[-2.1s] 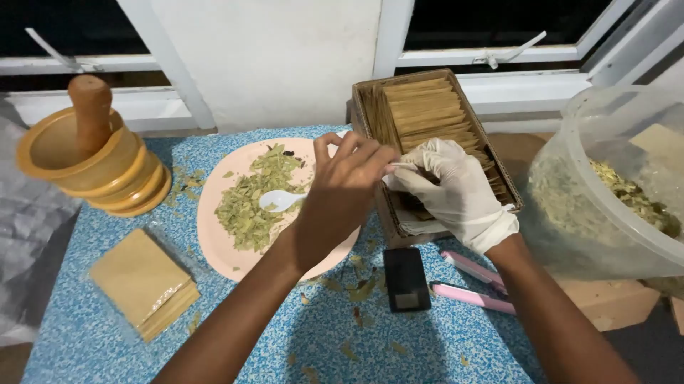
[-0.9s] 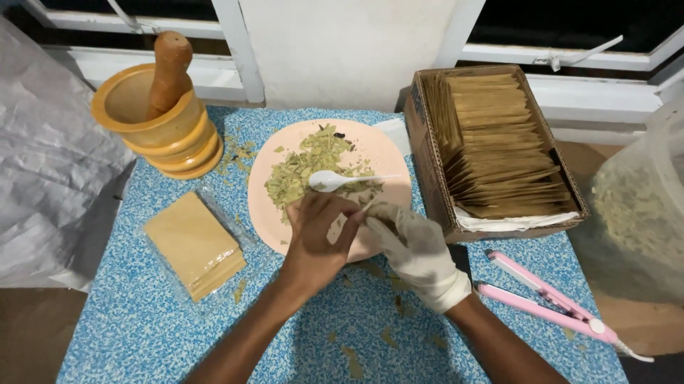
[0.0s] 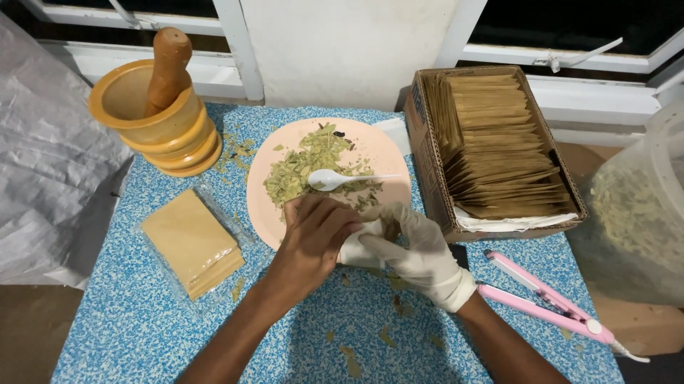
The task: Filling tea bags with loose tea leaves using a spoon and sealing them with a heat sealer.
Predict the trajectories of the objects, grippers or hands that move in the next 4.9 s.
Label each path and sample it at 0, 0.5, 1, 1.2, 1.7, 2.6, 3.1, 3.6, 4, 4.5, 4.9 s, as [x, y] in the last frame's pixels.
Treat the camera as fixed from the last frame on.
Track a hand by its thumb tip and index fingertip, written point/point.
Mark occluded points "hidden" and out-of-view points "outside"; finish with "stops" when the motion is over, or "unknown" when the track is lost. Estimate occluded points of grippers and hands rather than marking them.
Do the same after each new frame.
white tea bag: [361, 243] [362, 239] [364, 246] [367, 248] [366, 244] [372, 235] [369, 237] [370, 245] [371, 244] [371, 247] [378, 241]
right hand: [362, 240]/[364, 220] [359, 235]/[357, 221] [354, 240]/[351, 227] [366, 244]/[367, 230] [366, 240]/[366, 232] [351, 233]/[349, 234] [371, 239]/[366, 223] [369, 241]/[364, 226] [367, 247]/[362, 228] [373, 245]/[369, 242] [396, 241]/[378, 225]

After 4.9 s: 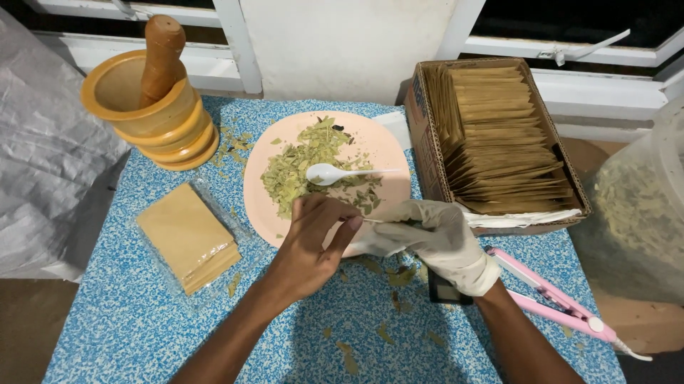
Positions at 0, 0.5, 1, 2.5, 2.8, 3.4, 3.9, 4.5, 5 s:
white tea bag: [376, 237] [388, 230] [381, 233] [378, 228] [370, 227] [372, 224] [370, 221] [364, 219] [362, 218]
left hand: [354, 222]/[359, 222] [358, 225]/[368, 223] [350, 223]/[367, 226] [360, 222]/[356, 192] [374, 236]/[366, 217] [367, 229]/[365, 229] [355, 218]/[355, 222] stops
right hand: [395, 236]/[377, 220] [403, 214]/[392, 207] [405, 216]/[386, 212] [374, 213]/[372, 229] [364, 225]/[368, 212] [372, 222]/[375, 208] [363, 228]/[369, 200] [369, 223]/[376, 208] [365, 219]/[381, 204]

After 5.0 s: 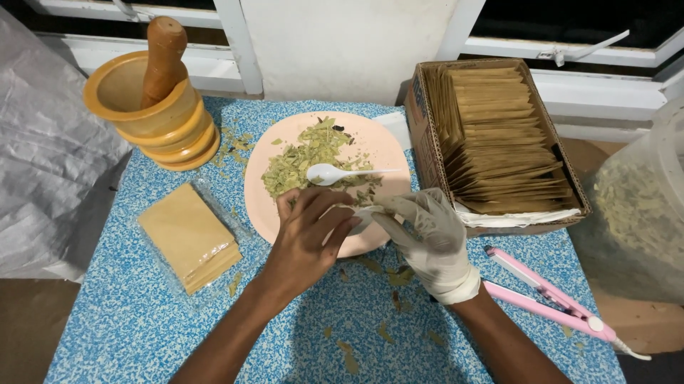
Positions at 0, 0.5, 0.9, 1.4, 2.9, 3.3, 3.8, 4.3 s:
right hand: [366, 220]/[381, 206] [376, 233]/[381, 208] [372, 216]/[380, 207] [372, 221]/[377, 204] [373, 224]/[375, 203] [376, 215]/[377, 203] [376, 214]/[376, 202] [369, 222]/[378, 202]

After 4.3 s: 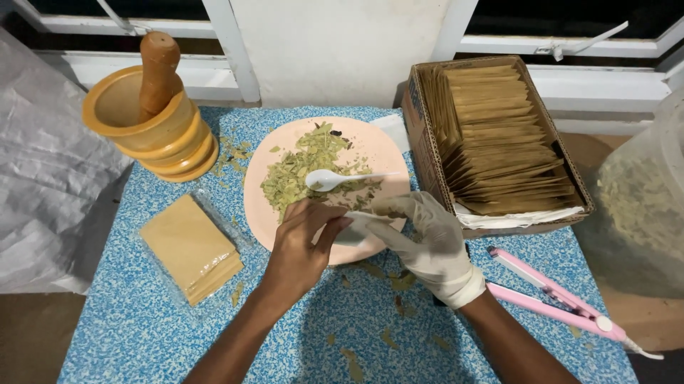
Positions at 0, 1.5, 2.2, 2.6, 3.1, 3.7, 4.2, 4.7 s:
right hand: [367, 226]/[376, 206] [377, 217]/[384, 216] [383, 216]/[373, 214] [376, 222]/[376, 215] [370, 227]/[377, 217] [376, 234]/[371, 220] [378, 226]/[372, 216] [374, 230]/[383, 203]

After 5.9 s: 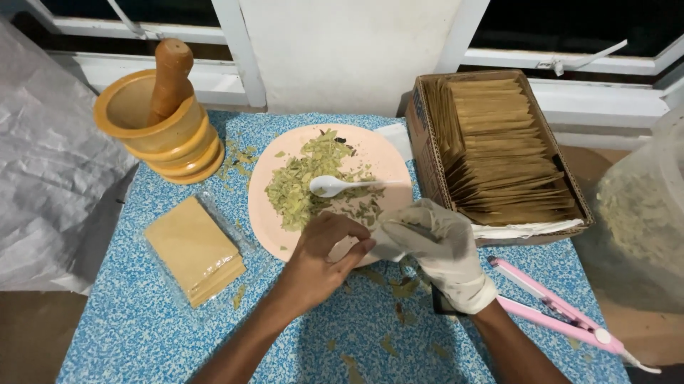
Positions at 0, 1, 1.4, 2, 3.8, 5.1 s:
white tea bag: [384, 244] [371, 246] [376, 244] [386, 239] [373, 228] [385, 245]
pink heat sealer: [554, 310] [554, 310] [554, 310] [554, 310] [471, 244] [406, 245]
left hand: [368, 240]/[370, 240] [371, 249]/[373, 240] [372, 248]/[373, 234] [367, 244]/[371, 230] [358, 235]/[360, 223] [371, 253]/[376, 240]
right hand: [383, 229]/[387, 222] [374, 240]/[378, 226] [380, 239]/[378, 223] [429, 276]/[440, 215] [455, 279]/[472, 225] [387, 264]/[415, 240]

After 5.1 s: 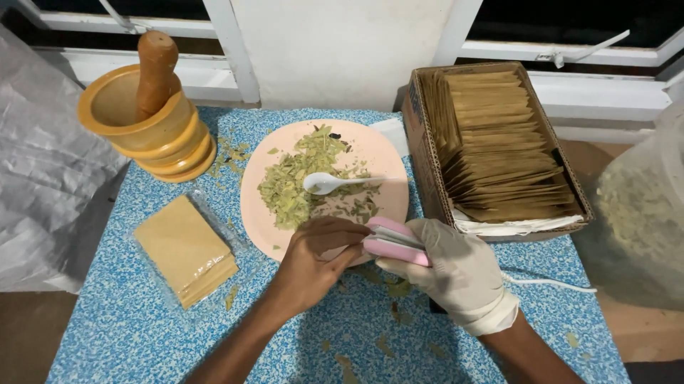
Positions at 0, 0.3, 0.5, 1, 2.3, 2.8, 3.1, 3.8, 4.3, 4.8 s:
white tea bag: [378, 241] [379, 242] [378, 243] [378, 243] [374, 253] stops
right hand: [380, 261]/[408, 236] [384, 262]/[409, 242] [382, 261]/[405, 238] [378, 262]/[412, 245] [383, 258]/[414, 252] stops

